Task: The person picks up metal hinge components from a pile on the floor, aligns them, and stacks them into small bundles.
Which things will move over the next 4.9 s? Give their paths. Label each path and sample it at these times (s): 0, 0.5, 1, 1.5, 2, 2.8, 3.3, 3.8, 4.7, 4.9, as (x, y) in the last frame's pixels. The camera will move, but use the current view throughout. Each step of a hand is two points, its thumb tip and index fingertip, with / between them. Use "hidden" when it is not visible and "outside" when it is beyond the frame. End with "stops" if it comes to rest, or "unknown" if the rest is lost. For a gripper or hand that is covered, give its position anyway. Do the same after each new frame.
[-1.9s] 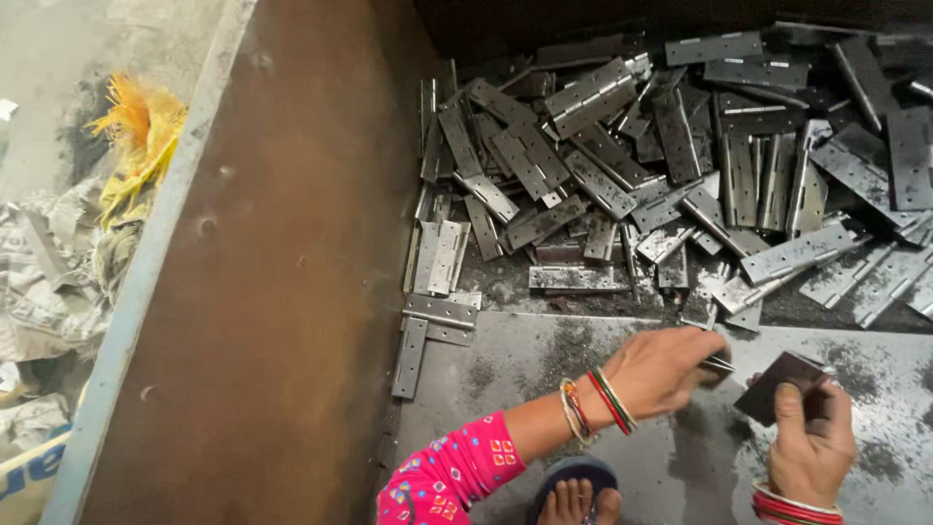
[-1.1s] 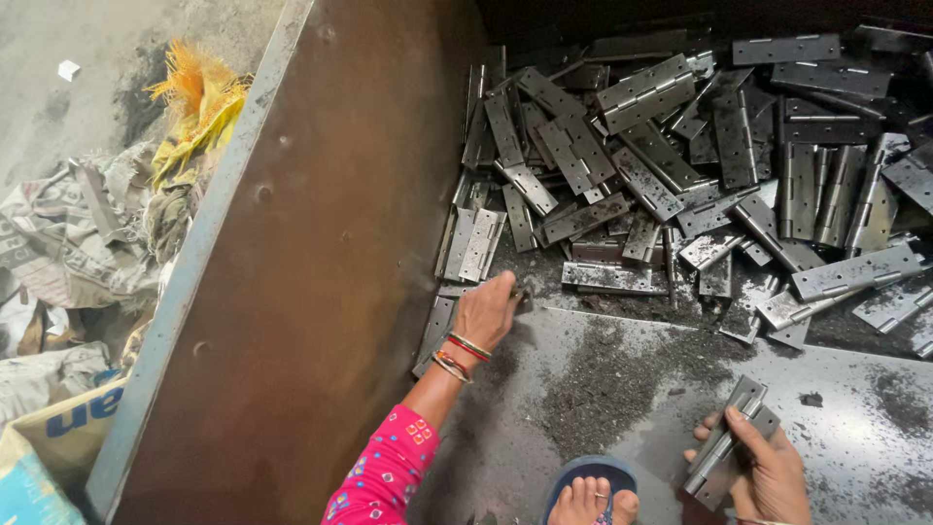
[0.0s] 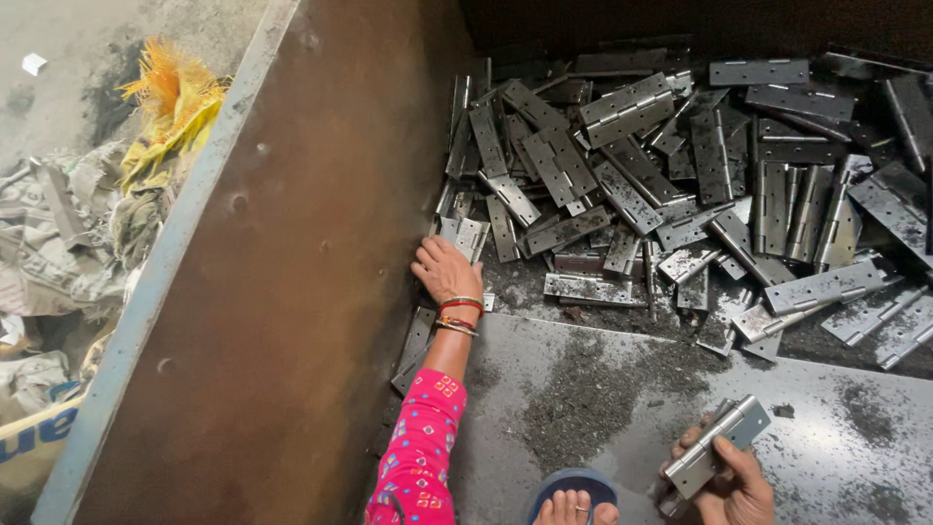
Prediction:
bundle of steel hinges: (716, 449) (705, 452) (708, 445) (715, 439) (713, 450) (704, 445) (664, 446) (711, 426) (701, 450) (705, 450)
folded steel hinge: (468, 244) (470, 237) (474, 242) (664, 376) (648, 354) stops
few folded steel hinges: (445, 233) (445, 233) (445, 233) (445, 233) (454, 222) (512, 310) (648, 390) (694, 418) hidden hidden
folded steel hinge: (485, 302) (485, 302) (485, 302) (485, 302) (485, 302) (485, 302) (485, 302) (485, 302) (458, 302) (470, 303)
left hand: (483, 262)/(433, 232) (462, 241)/(443, 219) (479, 258)/(464, 246) (565, 298)/(552, 276) (469, 215)/(468, 213) (508, 313)/(527, 302) (614, 386)/(619, 361) (677, 490)/(695, 461) (466, 318)/(473, 302) (464, 318)/(467, 292)
right hand: (721, 439)/(710, 418) (712, 440)/(705, 422) (723, 438)/(710, 416) (716, 420)/(707, 395) (712, 438)/(707, 416) (700, 432)/(693, 410) (718, 421)/(695, 401) (753, 433)/(714, 397) (714, 454)/(698, 410) (719, 453)/(701, 411)

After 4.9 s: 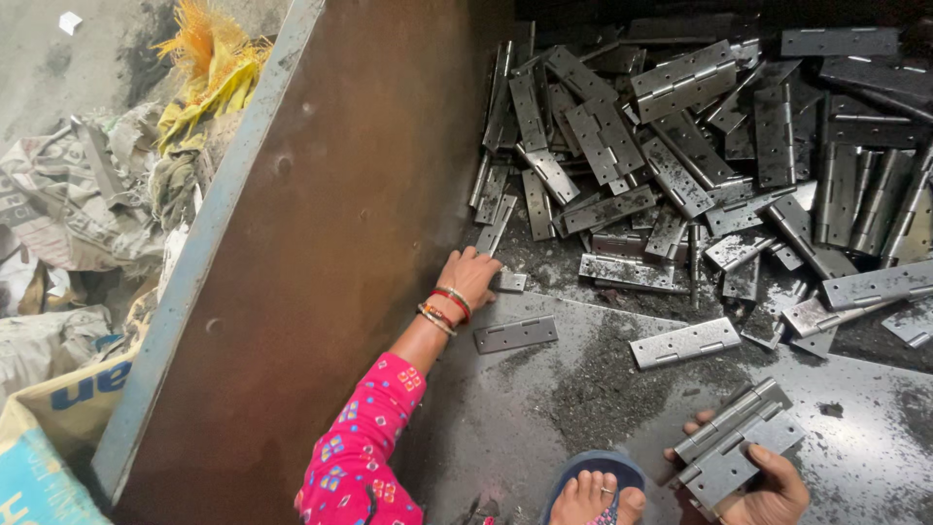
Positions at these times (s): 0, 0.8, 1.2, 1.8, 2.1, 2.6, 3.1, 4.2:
bundle of steel hinges: (736, 443) (729, 442) (730, 445) (726, 445) (722, 450) (737, 457) (730, 456) (765, 470)
folded steel hinge: (516, 334) (516, 334) (516, 334) (516, 334) (516, 334) (516, 334) (546, 324) hidden
folded steel hinge: (504, 281) (537, 360) (537, 360) (537, 360) (537, 360) (537, 360) (554, 357) hidden
folded steel hinge: hidden (452, 292) (450, 291) (519, 350) (519, 350) (519, 350) (548, 342) hidden
folded steel hinge: (496, 226) (496, 226) (496, 226) (499, 220) (499, 215) (527, 293) hidden hidden
left hand: (493, 295)/(498, 270) (448, 295)/(447, 294) (453, 299)/(447, 291) (509, 255)/(498, 248) (502, 235)/(492, 221) (514, 304)/(507, 291) (532, 374)/(527, 320) (779, 500)/(781, 430)
right hand: (751, 447)/(734, 404) (741, 446)/(732, 401) (742, 450)/(729, 407) (744, 452)/(718, 410) (735, 454)/(722, 414) (750, 460)/(734, 418) (744, 458)/(723, 416) (806, 477)/(760, 430)

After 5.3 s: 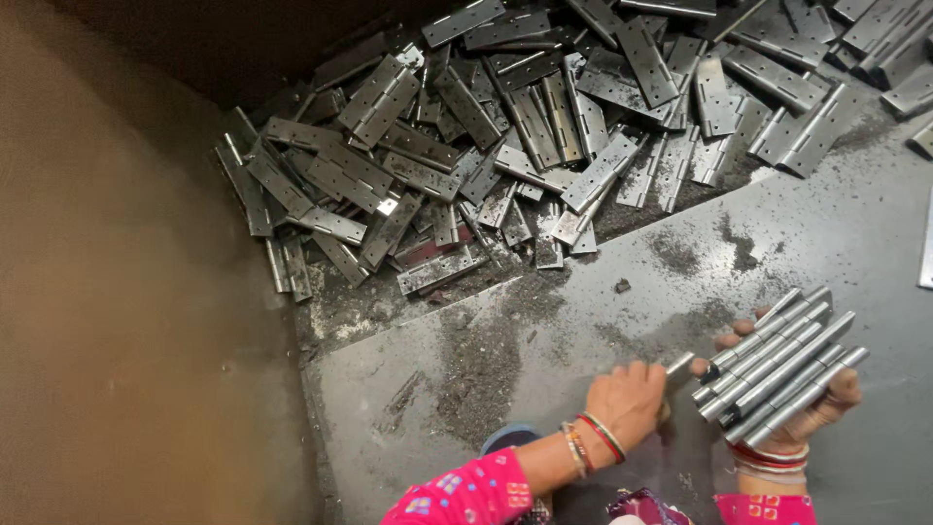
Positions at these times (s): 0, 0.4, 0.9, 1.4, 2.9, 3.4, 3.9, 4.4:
bundle of steel hinges: (777, 367) (742, 364) (777, 361) (727, 358) (618, 339) (633, 313) (609, 355) (609, 331)
folded steel hinge: (668, 370) (669, 372) (451, 311) (566, 371) hidden hidden hidden hidden
left hand: (655, 399)/(647, 383) (676, 414)/(665, 378) (465, 330)/(450, 326) (564, 385)/(552, 378) (603, 367)/(609, 307) (620, 354)/(610, 284) (586, 377)/(604, 301) (580, 355)/(593, 314)
right hand: (850, 379)/(769, 329) (800, 371)/(732, 327) (835, 369)/(778, 320) (781, 357)/(727, 313) (601, 371)/(617, 312) (626, 332)/(635, 301) (594, 391)/(607, 312) (593, 357)/(604, 316)

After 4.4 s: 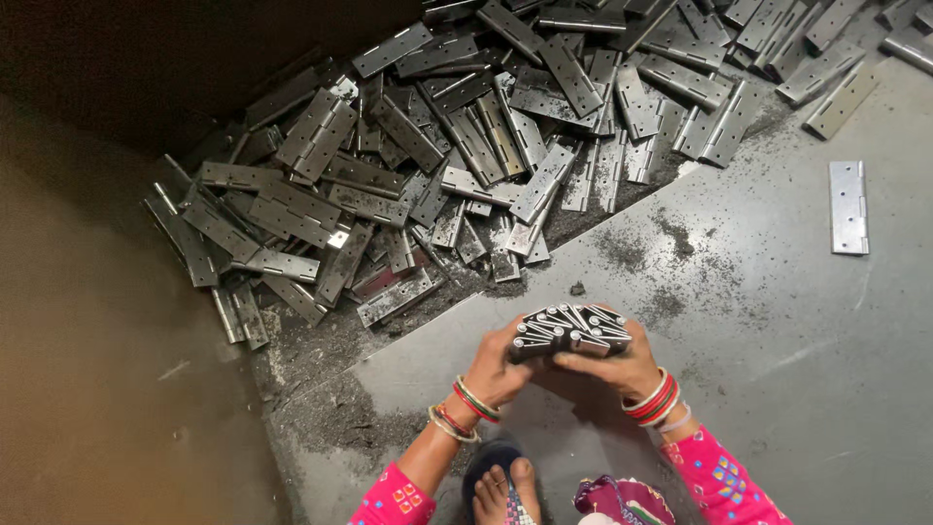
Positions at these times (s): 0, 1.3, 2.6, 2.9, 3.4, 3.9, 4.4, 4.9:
bundle of steel hinges: (570, 332) (517, 383) (511, 338) (518, 369) (512, 340) (511, 373) (517, 348) (517, 349)
left hand: (546, 360)/(553, 318) (517, 399)/(482, 328) (509, 359)/(505, 331) (511, 384)/(499, 339) (509, 361)/(504, 326) (518, 399)/(493, 329) (508, 364)/(497, 314) (516, 356)/(505, 314)
right hand: (559, 361)/(564, 319) (523, 416)/(528, 336) (511, 365)/(510, 329) (524, 402)/(526, 331) (507, 371)/(512, 318) (507, 412)/(499, 333) (511, 390)/(504, 325) (509, 372)/(509, 315)

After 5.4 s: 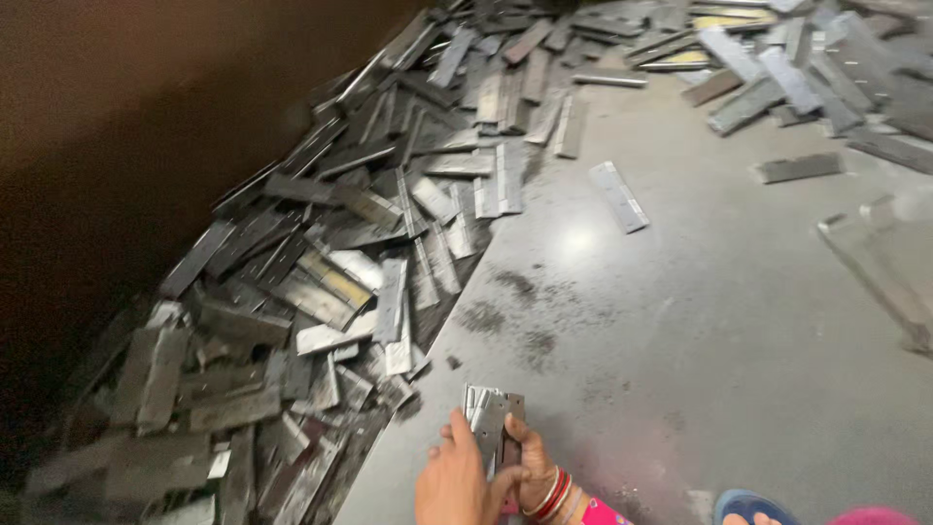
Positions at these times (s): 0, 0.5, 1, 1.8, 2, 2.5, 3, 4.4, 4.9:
bundle of steel hinges: (494, 426) (787, 183) (858, 101) hidden hidden hidden hidden hidden hidden
bundle of steel hinges: hidden hidden hidden (402, 294) (407, 291) (417, 296) (413, 309) (354, 298) (377, 330)
shiny steel hinge: hidden hidden hidden hidden hidden (238, 482) (306, 457) (307, 287) (341, 320)
left hand: (519, 472)/(451, 404) (509, 436)/(480, 401) (536, 462)/(511, 416) (335, 442)/(322, 445) (269, 455)/(230, 461) (296, 447)/(252, 467) (321, 462)/(322, 454) (354, 290)/(337, 294) (378, 340)/(358, 325)
right hand: (514, 419)/(466, 423) (857, 163)/(809, 143) (691, 159)/(705, 151) (405, 324)/(424, 307) (390, 303)/(424, 285) (395, 309)/(423, 291) (413, 309)/(427, 302) (333, 285)/(367, 261) (379, 300)/(388, 291)

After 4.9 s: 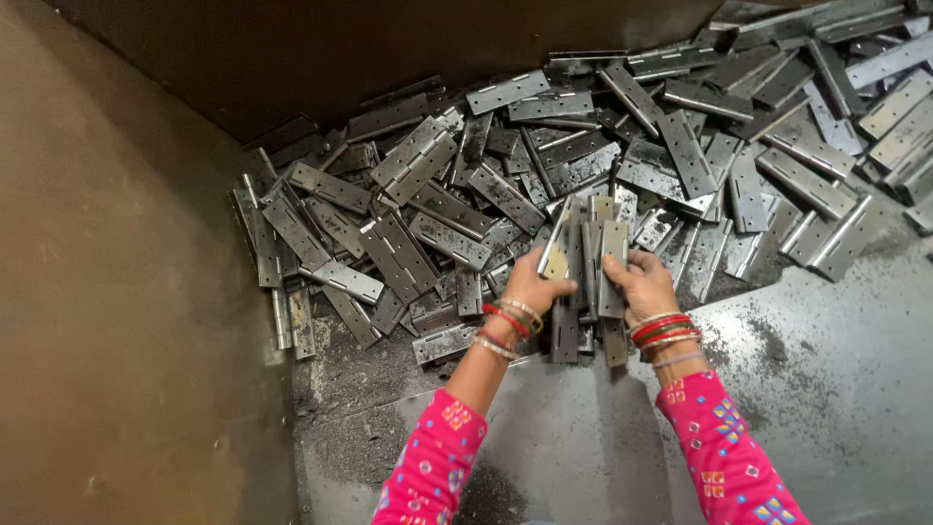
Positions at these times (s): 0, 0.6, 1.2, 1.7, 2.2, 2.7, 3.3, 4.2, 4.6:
bundle of steel hinges: (586, 274) (606, 344) (664, 350) (625, 375) (690, 430) (637, 389) (652, 406) (858, 476) (767, 460)
shiny steel hinge: (560, 241) (584, 307) hidden hidden hidden hidden hidden hidden hidden
folded steel hinge: hidden hidden hidden hidden hidden hidden hidden (712, 520) (512, 352)
left hand: (579, 283)/(568, 256) (589, 365)/(588, 324) (617, 394)/(621, 335) (613, 402)/(590, 326) (640, 441)/(646, 365) (618, 399)/(631, 355) (620, 408)/(643, 353) (688, 518)/(690, 508) (520, 367)/(498, 369)
right hand: (609, 251)/(613, 247) (626, 333)/(619, 317) (642, 388)/(659, 353) (615, 414)/(639, 362) (648, 449)/(690, 383) (634, 400)/(634, 362) (625, 422)/(646, 375) (880, 484)/(846, 444) (778, 455)/(756, 428)

